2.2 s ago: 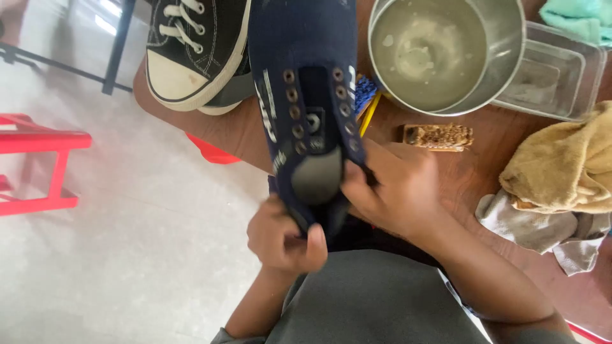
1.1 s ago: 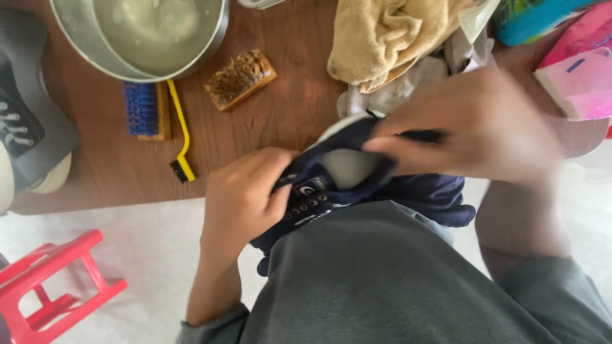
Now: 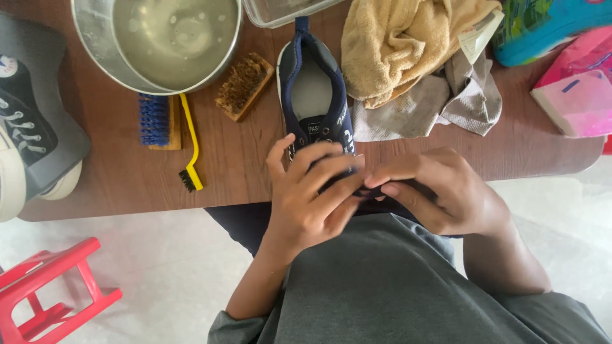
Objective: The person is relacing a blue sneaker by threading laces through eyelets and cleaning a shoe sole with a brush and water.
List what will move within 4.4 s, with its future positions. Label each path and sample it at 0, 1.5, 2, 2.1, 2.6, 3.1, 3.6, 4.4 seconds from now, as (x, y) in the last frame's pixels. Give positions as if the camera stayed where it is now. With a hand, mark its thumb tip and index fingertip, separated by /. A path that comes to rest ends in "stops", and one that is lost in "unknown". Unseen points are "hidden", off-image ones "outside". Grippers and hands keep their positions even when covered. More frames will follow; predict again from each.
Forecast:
navy shoelace: (371, 191) (420, 147) (420, 151) (420, 148) (389, 163) (419, 135) (416, 133) (417, 128)
left hand: (363, 183)/(360, 178) (327, 212)/(329, 210) (336, 204)/(321, 190) (328, 194)/(309, 184) (362, 183)/(359, 179) (351, 180)/(318, 162) (348, 179)/(329, 172) (316, 171)/(326, 173)
right hand: (384, 188)/(371, 180) (368, 186)/(356, 183) (354, 208)/(344, 201) (377, 201)/(371, 194) (411, 178)/(394, 176) (359, 173)/(366, 181) (343, 173)/(361, 188) (342, 171)/(322, 154)

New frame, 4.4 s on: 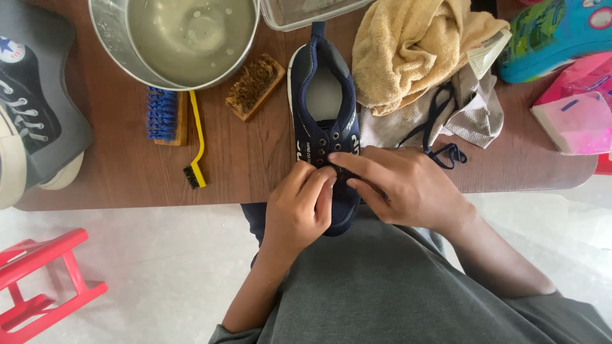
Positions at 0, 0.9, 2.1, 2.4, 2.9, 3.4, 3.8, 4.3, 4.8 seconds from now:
navy shoelace: (428, 139) (428, 127) (428, 133) (427, 128) (417, 134) (413, 136) (404, 143) (414, 138) (414, 138)
left hand: (327, 175)/(336, 178) (263, 174)/(267, 179) (335, 173)/(331, 168) (290, 171)/(286, 173) (310, 195)/(302, 177) (328, 196)/(317, 183) (311, 185)/(330, 168) (318, 173)/(311, 175) (306, 171)/(299, 168)
right hand: (353, 176)/(334, 159) (351, 175)/(337, 155) (355, 178)/(338, 153) (354, 187)/(342, 153) (338, 185)/(337, 187) (327, 199)/(324, 176) (383, 161)/(370, 150) (367, 176)/(353, 167) (340, 194)/(353, 190)

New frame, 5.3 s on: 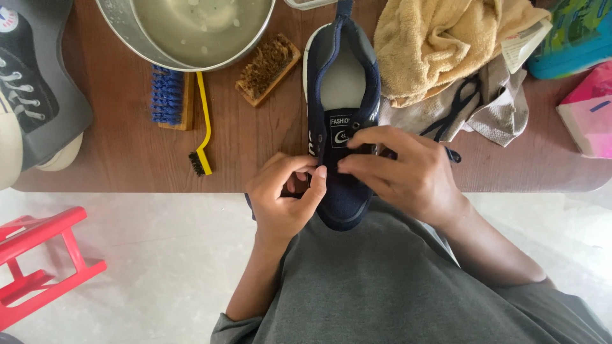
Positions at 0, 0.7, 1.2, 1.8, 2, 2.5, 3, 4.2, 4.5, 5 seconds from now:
left hand: (327, 165)/(319, 163) (324, 171)/(319, 160) (325, 177)/(325, 164) (326, 176)/(321, 166) (325, 177)/(322, 171) (317, 177)/(314, 178) (319, 171)/(318, 159) (318, 176)/(321, 176) (327, 181)/(318, 179) (298, 180)/(286, 166)
right hand: (348, 158)/(345, 163) (343, 167)/(330, 165) (343, 169)/(341, 162) (341, 159)/(333, 162) (337, 159)/(332, 164) (353, 163)/(342, 148) (368, 162)/(344, 148) (355, 176)/(348, 154) (350, 176)/(346, 154) (363, 169)/(356, 154)

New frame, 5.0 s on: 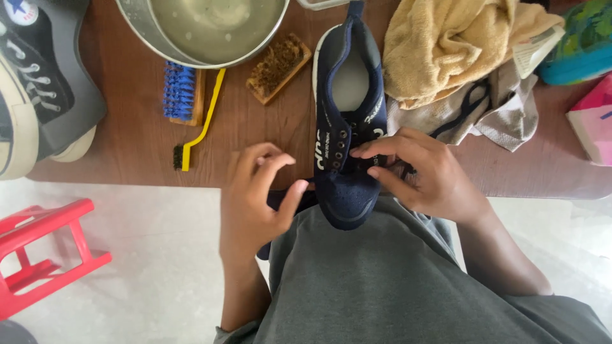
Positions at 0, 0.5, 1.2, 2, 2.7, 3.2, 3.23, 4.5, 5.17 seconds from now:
navy shoelace: (453, 126) (453, 125) (452, 125) (404, 155) stops
wooden brush with brown bristles: (278, 68) (278, 68) (278, 68) (276, 74) outside outside outside outside outside
left hand: (303, 178)/(292, 164) (320, 176)/(306, 192) (333, 178)/(316, 185) (280, 96)/(246, 67) (214, 40)/outside outside outside (202, 24)/outside outside
right hand: (368, 169)/(361, 154) (366, 166)/(355, 151) (384, 160)/(359, 151) (378, 159)/(376, 148) (217, 46)/outside outside outside (240, 4)/outside outside

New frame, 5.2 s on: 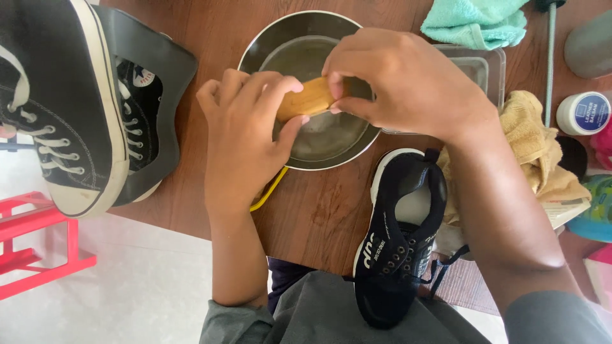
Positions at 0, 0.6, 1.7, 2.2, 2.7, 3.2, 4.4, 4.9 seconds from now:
wooden brush with brown bristles: (306, 98) (313, 100) (311, 111) (312, 78) (313, 90) (314, 95) (311, 93) (312, 101)
left hand: (300, 114)/(296, 94) (294, 107)/(300, 97) (288, 125)/(290, 122) (290, 88)/(298, 65) (293, 91)/(297, 72) (281, 87)/(297, 72) (274, 89)/(294, 80) (266, 94)/(296, 83)
right hand: (338, 98)/(344, 102) (332, 92)/(323, 90) (336, 120)/(342, 112) (318, 89)/(302, 58) (331, 88)/(304, 69) (328, 88)/(300, 66) (326, 110)/(312, 73) (332, 112)/(312, 86)

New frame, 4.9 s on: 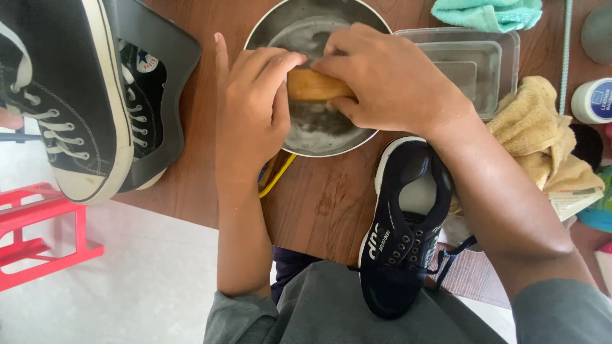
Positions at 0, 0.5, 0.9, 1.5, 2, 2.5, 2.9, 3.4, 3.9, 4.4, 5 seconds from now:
wooden brush with brown bristles: (318, 84) (343, 44) (328, 51) (326, 64) (328, 69) (321, 75) (319, 79) (318, 73) (317, 65) (315, 69) (324, 87)
left hand: (272, 77)/(302, 65) (270, 65)/(284, 38) (270, 72)/(282, 42) (300, 77)/(303, 33) (318, 92)/(305, 50) (276, 103)/(297, 63) (273, 103)/(300, 77) (272, 99)/(297, 74) (301, 85)/(305, 42) (307, 78)/(293, 62) (321, 85)/(306, 80)
right hand: (339, 97)/(319, 70) (349, 75)/(335, 16) (329, 74)/(319, 24) (336, 46)/(317, 32) (337, 52)/(310, 45) (331, 94)/(317, 60) (329, 94)/(325, 78) (329, 86)/(327, 72) (327, 47)/(319, 34) (315, 84)/(311, 49) (331, 80)/(331, 67)

